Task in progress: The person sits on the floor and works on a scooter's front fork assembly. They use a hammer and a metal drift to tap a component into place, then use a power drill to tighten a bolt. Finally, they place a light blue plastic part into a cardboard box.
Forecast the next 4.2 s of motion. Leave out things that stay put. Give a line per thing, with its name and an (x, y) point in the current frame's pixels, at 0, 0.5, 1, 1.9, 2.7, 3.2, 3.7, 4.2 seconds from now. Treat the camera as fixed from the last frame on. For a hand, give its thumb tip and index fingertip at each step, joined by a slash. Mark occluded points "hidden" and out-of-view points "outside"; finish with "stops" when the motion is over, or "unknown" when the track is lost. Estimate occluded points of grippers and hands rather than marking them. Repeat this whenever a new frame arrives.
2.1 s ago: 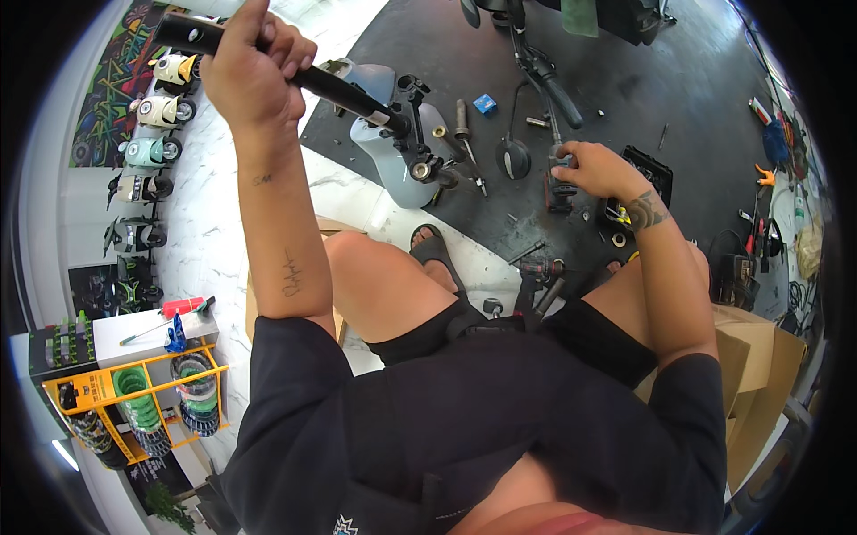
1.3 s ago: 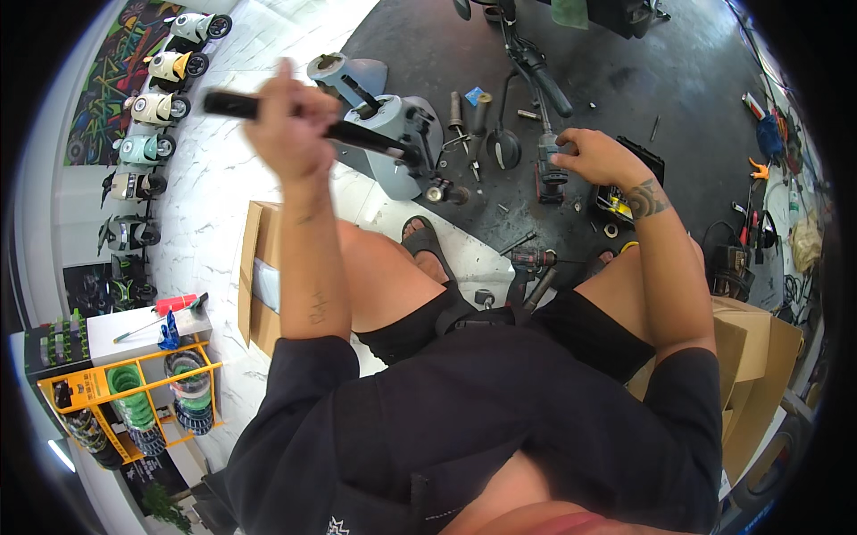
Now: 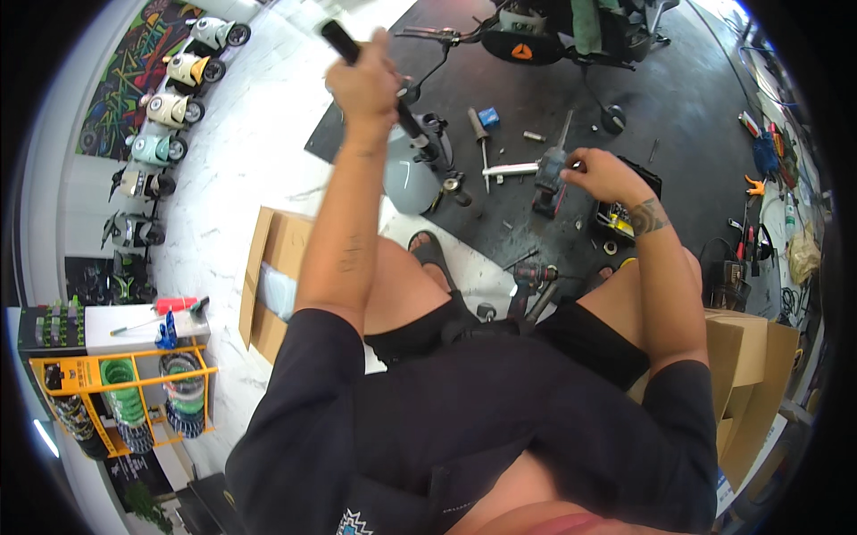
black scooter front fork assembly: (408, 124) (407, 111) (407, 118) (398, 124) (394, 145) (387, 59) (397, 54) (406, 50)
dark metal drift rod: (521, 258) (521, 258) (521, 258) (518, 269) (492, 228) hidden hidden hidden
left hand: (375, 20)/(382, 50) (360, 6)/(367, 33) (339, 8)/(347, 23) (333, 65)/(340, 87) (408, 62)/(407, 96) (399, 50)/(410, 71) (409, 55)/(419, 73) (421, 58)/(426, 71)
right hand: (567, 177)/(574, 169) (568, 190)/(576, 179) (569, 199)/(576, 187) (528, 252)/(543, 249) (498, 208)/(507, 210) (433, 93)/(434, 122) (432, 107)/(441, 141) (441, 115)/(446, 145)

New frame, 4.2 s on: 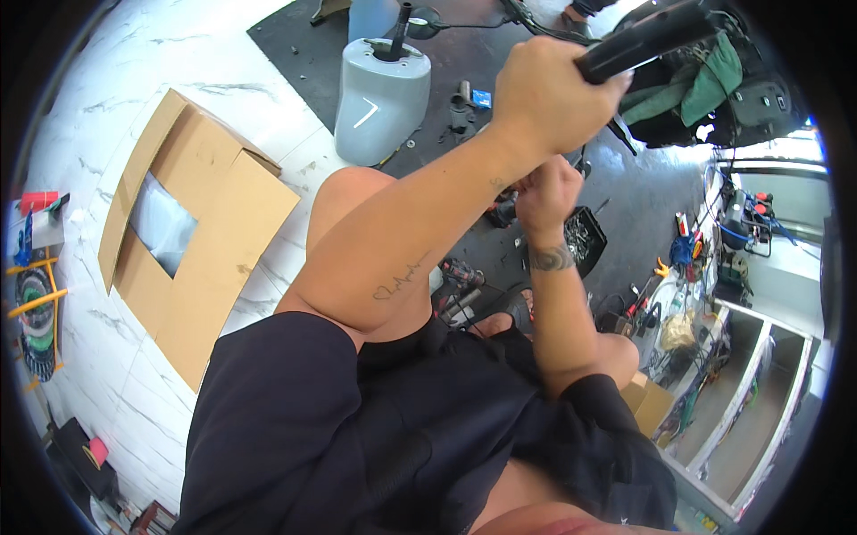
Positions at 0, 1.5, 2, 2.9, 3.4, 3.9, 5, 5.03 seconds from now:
black scooter front fork assembly: (605, 60) (477, 135) (602, 61) (500, 188) (494, 182) (497, 189) (486, 181) (487, 180)
dark metal drift rod: hidden hidden hidden (516, 178) (540, 165) hidden (574, 181) (569, 180)
left hand: (619, 89)/(595, 92) (617, 93)/(594, 94) (614, 67)/(590, 84) (597, 44)/(581, 65) (588, 38)/(569, 71) (598, 45)/(582, 73) (586, 13)/(581, 56) (584, 7)/(581, 52)
right hand: (578, 148)/(550, 172) (569, 154)/(548, 182) (613, 157)/(590, 186) (571, 134)/(556, 168) (518, 138)/(516, 156) (551, 123)/(535, 137) (684, 179)/(654, 189) (691, 188)/(658, 201)

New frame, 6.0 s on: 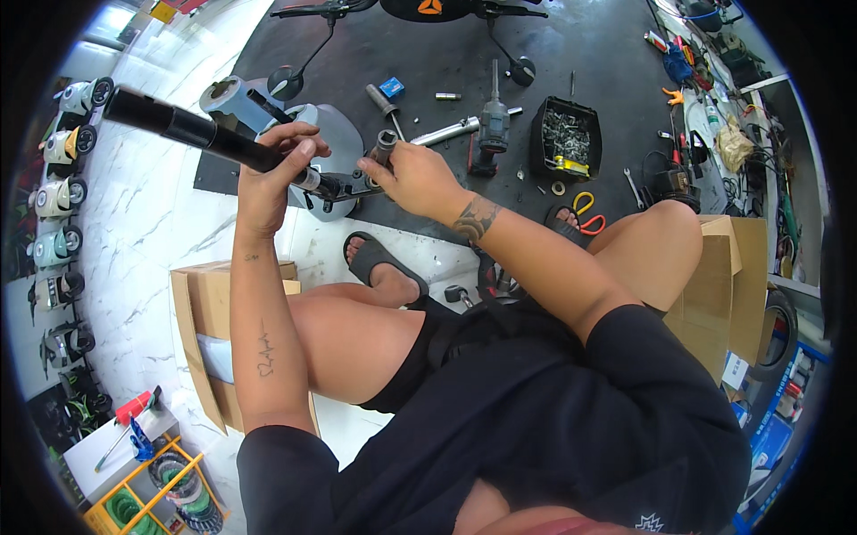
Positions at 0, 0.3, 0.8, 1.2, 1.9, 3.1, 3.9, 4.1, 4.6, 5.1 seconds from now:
black scooter front fork assembly: (297, 173) (307, 147) (336, 140) (335, 146) (332, 141) (352, 124) (308, 148) (306, 140) (306, 88) (307, 60)
dark metal drift rod: (380, 154) (372, 147) (387, 133) (393, 144) (402, 150) (430, 137) (387, 154) stops
long grey steel socket tube: (505, 268) (505, 268) (505, 268) (505, 268) (516, 277) (467, 62) (516, 146) (497, 153) (440, 140) (434, 150)
left hand: (313, 143)/(314, 127) (360, 152)/(353, 110) (389, 147)/(380, 119) (386, 159)/(381, 134) (387, 159)/(381, 133) (395, 151)/(390, 135) (353, 144)/(355, 141) (346, 127)/(344, 141) (339, 49)/(339, 103) (335, 29)/(339, 70)
right hand: (361, 168)/(386, 167) (367, 172)/(388, 161) (385, 165)/(394, 149) (485, 222)/(496, 221) (522, 261)/(523, 258) (465, 123)/(476, 109) (518, 176)/(522, 176) (497, 186)/(505, 182) (461, 168)/(474, 151) (453, 168)/(470, 151)

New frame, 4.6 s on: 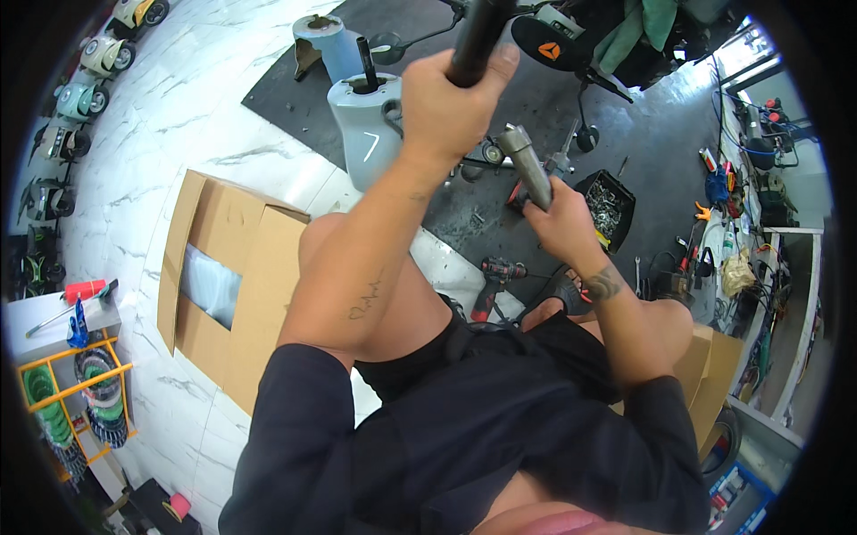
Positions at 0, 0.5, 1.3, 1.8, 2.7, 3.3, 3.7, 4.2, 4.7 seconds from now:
black scooter front fork assembly: (466, 67) (477, 46) (452, 148) (414, 104) (363, 108) (342, 111) (386, 114) (371, 123) (348, 125)
long grey steel socket tube: (528, 167) (516, 174) (573, 183) (467, 236) (503, 216) (484, 224) (496, 208) (506, 187) (498, 198)
left hand: (516, 56)/(481, 95) (520, 39)/(494, 69) (455, 3)/(448, 44) outside/(374, 26) (290, 3)/(314, 49) (233, 41)/(272, 60) (295, 9)/(321, 47) outside/(300, 28) (242, 26)/(263, 77)
right hand: (531, 198)/(545, 189) (524, 195)/(541, 187) (550, 202)/(556, 214) (482, 261)/(492, 246) (504, 223)/(510, 211) (478, 248)/(483, 251) (485, 228)/(492, 237) (483, 217)/(496, 222) (490, 226)/(500, 228)

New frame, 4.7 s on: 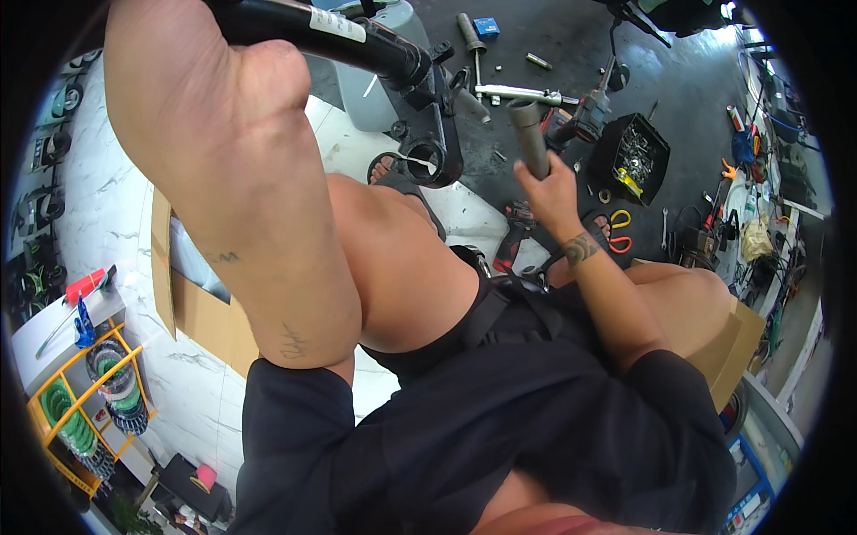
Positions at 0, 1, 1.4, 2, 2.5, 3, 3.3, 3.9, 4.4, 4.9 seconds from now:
black scooter front fork assembly: (341, 32) (377, 23) (392, 21) (460, 18) (476, 47) (496, 53) (500, 39) (492, 55) (506, 76) (469, 76)
long grey steel socket tube: (530, 138) (523, 187) (496, 167) (511, 176) (519, 162) (532, 157) (518, 181) (496, 167) stops
right hand: (520, 169)/(531, 171) (519, 212)/(530, 218) (507, 182)/(515, 181) (516, 202)/(524, 200) (518, 190)/(525, 192) (516, 171)/(525, 171) (516, 212)/(523, 211) (521, 206)/(526, 207) (543, 219)/(549, 207) (666, 223)/(656, 228)

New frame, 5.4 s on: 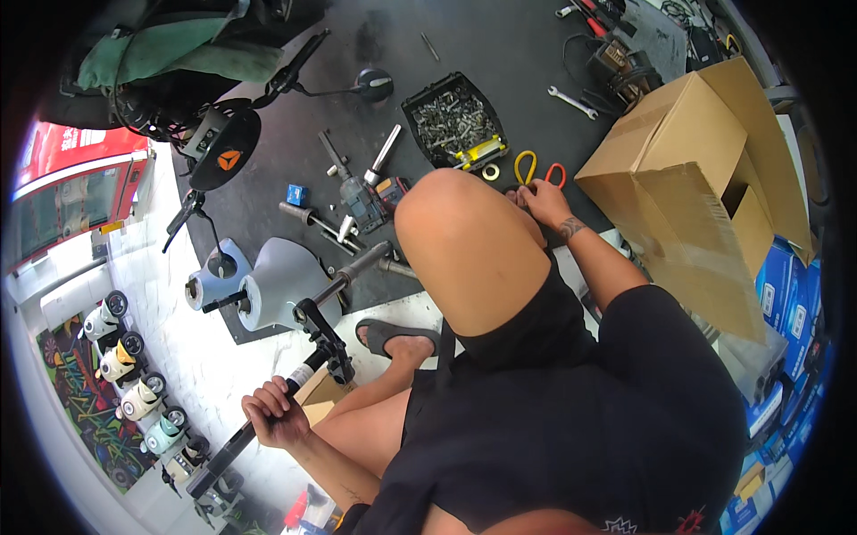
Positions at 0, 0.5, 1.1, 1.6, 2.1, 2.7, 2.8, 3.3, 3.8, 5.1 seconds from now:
black scooter front fork assembly: (303, 373) (299, 360) (301, 362) (294, 357) (292, 348) (293, 373) (300, 382) (303, 392) (290, 388) (296, 408)
long silver axle bolt: (337, 234) (337, 234) (337, 234) (337, 234) (337, 234) (337, 234) (337, 234) (337, 234) (356, 223) (273, 331)
left hand: (242, 405)/(265, 416) (233, 388)/(251, 402) (247, 390)/(262, 400) (251, 392)/(266, 402) (253, 385)/(265, 396) (283, 399)/(288, 406) (298, 405)/(299, 412) (329, 420)/(328, 420) (307, 423)/(311, 417) (311, 391)/(318, 384)
right hand: (521, 187)/(528, 190) (569, 300)/(578, 309) (545, 227)/(554, 227) (426, 256)/(437, 249) (416, 277)/(429, 270) (395, 161)/(415, 164) (343, 146)/(364, 142) (318, 232)/(324, 216) (331, 225)/(340, 221) (258, 337)/(259, 328)

